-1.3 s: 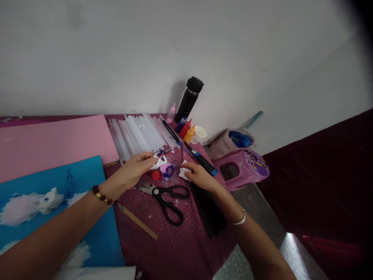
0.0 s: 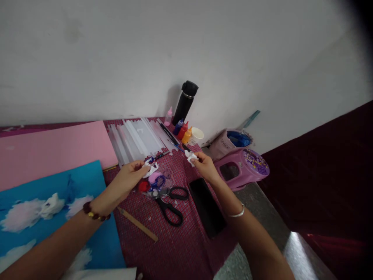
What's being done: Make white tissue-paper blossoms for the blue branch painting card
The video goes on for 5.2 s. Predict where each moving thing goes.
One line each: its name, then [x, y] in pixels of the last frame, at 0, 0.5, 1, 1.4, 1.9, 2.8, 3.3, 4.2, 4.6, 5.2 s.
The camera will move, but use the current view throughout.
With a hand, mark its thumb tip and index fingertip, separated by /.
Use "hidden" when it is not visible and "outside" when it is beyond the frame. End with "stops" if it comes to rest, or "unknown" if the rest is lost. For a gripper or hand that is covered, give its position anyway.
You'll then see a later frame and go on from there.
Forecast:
small white tissue piece: [191, 157] [179, 157] [197, 161] [182, 160] [170, 170] [165, 171] [168, 173] [168, 176] hidden hidden
clear plastic paint palette: [156, 184] [156, 184] [161, 177] [158, 178] [158, 179] [154, 180] [154, 182] stops
left hand: [153, 166]/[151, 170] [152, 172]/[148, 178] [155, 167]/[153, 171] [152, 169]/[151, 173] [152, 168]/[153, 170] [152, 168]/[152, 172] [151, 172]/[152, 176] [152, 172]/[153, 177] [152, 174]/[152, 179] [153, 171]/[153, 177]
right hand: [191, 159]/[190, 160] [182, 159]/[180, 159] [198, 162]/[197, 163] [185, 162]/[182, 162] [172, 177]/[169, 178] [165, 180]/[162, 181] [168, 180]/[165, 183] [169, 176]/[166, 177] [170, 175]/[168, 175] [172, 179]/[168, 180]

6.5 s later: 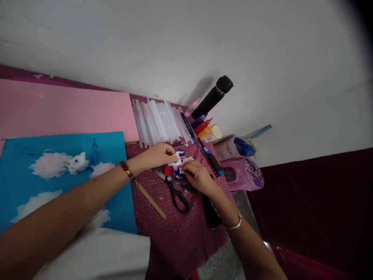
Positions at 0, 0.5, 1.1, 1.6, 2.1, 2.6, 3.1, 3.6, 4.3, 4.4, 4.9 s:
crumpled paint-stained tissue wad: [178, 159] [175, 157] [177, 155] [180, 158] [179, 157] [174, 153] stops
small white tissue piece: [186, 163] [194, 161] [199, 167] [198, 167] [199, 166] [187, 163] [184, 162] [185, 163] [193, 154] [190, 153] [183, 159]
clear plastic paint palette: [178, 171] [181, 170] [181, 171] [183, 172] [181, 165] [179, 157] stops
right hand: [187, 171]/[181, 172] [196, 167]/[192, 166] [204, 170]/[205, 167] [203, 171]/[204, 168] [204, 169]/[205, 167] [190, 167]/[188, 162] [185, 166]/[186, 162] [183, 164]/[186, 160] [192, 157]/[196, 154] [190, 157]/[193, 154] [186, 166]/[185, 163]

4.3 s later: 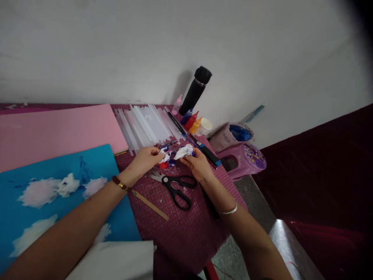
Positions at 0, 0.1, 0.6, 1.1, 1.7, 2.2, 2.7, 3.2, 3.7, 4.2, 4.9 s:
small white tissue piece: [184, 152] [182, 151] [177, 159] [174, 159] [173, 158] [176, 156] [187, 154] [180, 163] [179, 169] [176, 164] [178, 163]
right hand: [184, 155]/[188, 151] [182, 155]/[185, 152] [181, 165]/[179, 162] [176, 164]/[177, 161] [175, 163]/[176, 158] [178, 161]/[179, 155] [190, 159]/[192, 158] [188, 163]/[178, 159] [191, 173]/[177, 168] [182, 168]/[178, 164] [182, 167]/[178, 163]

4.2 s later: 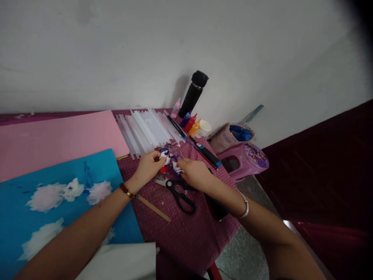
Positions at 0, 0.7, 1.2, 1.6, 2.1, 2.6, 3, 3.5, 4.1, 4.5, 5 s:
small white tissue piece: [177, 166] [178, 165] [175, 160] [171, 164] [172, 167] [178, 164] [187, 158] [178, 165] [175, 160] [173, 163] [182, 164]
right hand: [183, 170]/[179, 166] [183, 169]/[179, 165] [181, 165]/[177, 163] [172, 174]/[169, 176] [173, 167]/[172, 170] [179, 162]/[178, 164] [189, 158]/[188, 158] [180, 164]/[180, 165] [176, 161]/[175, 161] [175, 164]/[175, 165] [184, 164]/[184, 164]

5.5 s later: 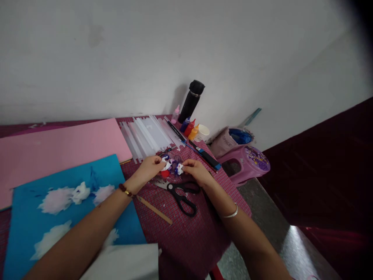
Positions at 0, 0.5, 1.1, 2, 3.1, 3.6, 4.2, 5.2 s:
crumpled paint-stained tissue wad: [166, 163] [163, 160] [166, 157] [28, 275] outside hidden hidden hidden
small white tissue piece: [180, 169] [182, 164] [171, 160] hidden hidden hidden hidden hidden
stack of white tissue sheets: [125, 263] [125, 263] [125, 263] [125, 263] [132, 252] outside [122, 263] [105, 263]
left hand: [166, 163]/[164, 168] [163, 159]/[160, 164] [166, 162]/[163, 167] [34, 276]/outside outside unknown
right hand: [181, 169]/[181, 168] [185, 165]/[185, 165] [175, 161]/[171, 163] [140, 277]/[132, 268] [127, 270]/[132, 252] outside outside outside

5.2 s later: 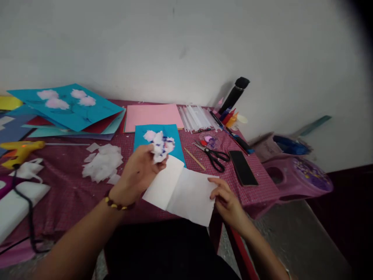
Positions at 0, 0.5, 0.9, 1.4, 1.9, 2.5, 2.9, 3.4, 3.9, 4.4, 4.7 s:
crumpled paint-stained tissue wad: [161, 147] [208, 148] [202, 151] [207, 120] [204, 128] [203, 129] [206, 127] [205, 130] [205, 131] stops
single white tissue sheet: [194, 196] [194, 195] [208, 192] [270, 152] [219, 146] [220, 150] [220, 150] [221, 149] [236, 148] [219, 144] [220, 144]
left hand: [157, 147]/[159, 149] [206, 146]/[204, 148] [203, 149]/[200, 152] [208, 121]/[205, 122] [205, 127]/[204, 129] [204, 129]/[204, 131] [207, 127]/[207, 128] [206, 132]/[205, 133] [205, 134]/[202, 134] [204, 134]/[200, 135] [204, 134]/[199, 135]
right hand: [216, 199]/[212, 201] [212, 194]/[206, 191] [219, 190]/[215, 193] [263, 159]/[261, 158] [224, 142]/[218, 143] [216, 148]/[216, 149] [219, 148]/[217, 148] [224, 148]/[223, 148] [236, 143]/[235, 142] [216, 144]/[213, 145] [217, 145]/[214, 146]

